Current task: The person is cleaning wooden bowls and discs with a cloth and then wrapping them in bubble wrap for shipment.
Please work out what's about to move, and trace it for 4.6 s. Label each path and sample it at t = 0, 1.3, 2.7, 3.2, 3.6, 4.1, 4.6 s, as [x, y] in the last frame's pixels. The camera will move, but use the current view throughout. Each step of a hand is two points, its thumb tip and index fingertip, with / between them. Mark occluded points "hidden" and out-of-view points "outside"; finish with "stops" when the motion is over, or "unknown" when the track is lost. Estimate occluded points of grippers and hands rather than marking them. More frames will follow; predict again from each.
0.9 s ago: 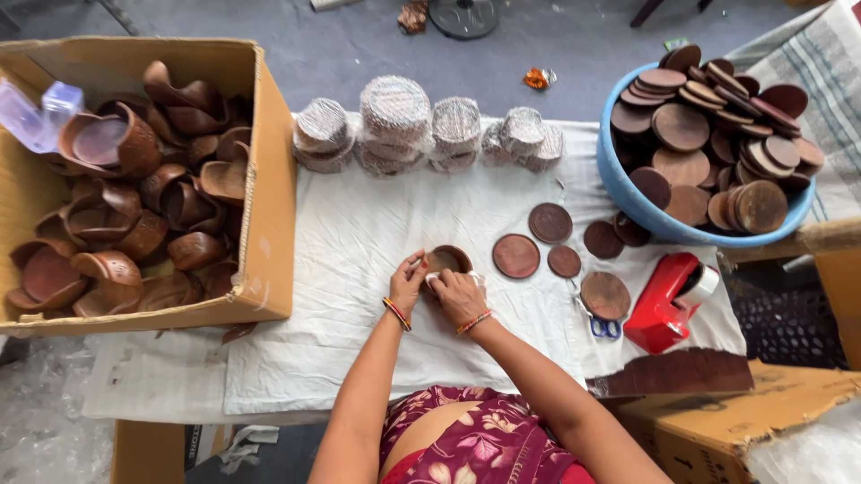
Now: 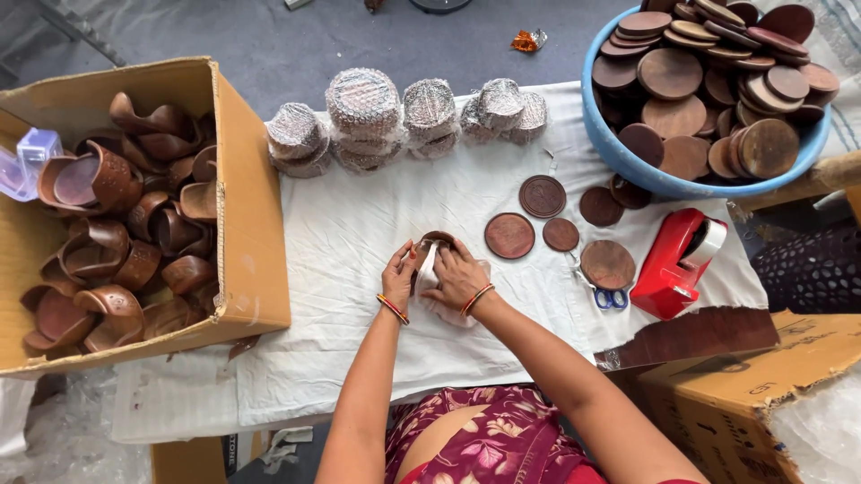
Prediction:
round wooden bowl: [437, 250] [427, 252] hidden hidden hidden [414, 251] [428, 268]
white wiping cloth: [432, 278] [438, 244] [435, 243] [422, 245] [437, 257] [414, 253] [431, 257]
left hand: [414, 251]/[412, 241] [403, 247]/[426, 237] [376, 255]/[420, 242] [371, 260]/[415, 246] [378, 259]/[424, 247] [370, 263]/[415, 247] [369, 259]/[417, 243]
right hand: [426, 289]/[437, 251] [404, 282]/[408, 249] [421, 288]/[411, 271] [410, 260]/[418, 238] [430, 288]/[414, 269] [407, 258]/[417, 239] [425, 302]/[417, 270]

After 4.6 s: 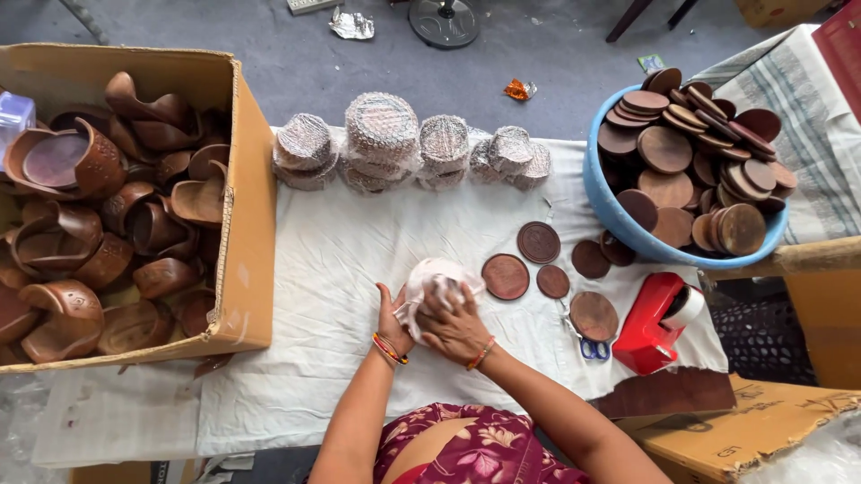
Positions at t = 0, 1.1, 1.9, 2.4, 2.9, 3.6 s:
white wiping cloth: [436, 286] [455, 290] [447, 273] [428, 274] [425, 299] [435, 286]
left hand: [374, 282]/[422, 271] [393, 281]/[429, 278] [379, 280]/[427, 279] [374, 283]/[423, 278] stops
right hand: [424, 332]/[420, 299] [444, 315]/[435, 303] [444, 318]/[444, 281] [419, 302]/[419, 267] [423, 343]/[414, 322] [426, 293]/[429, 273]

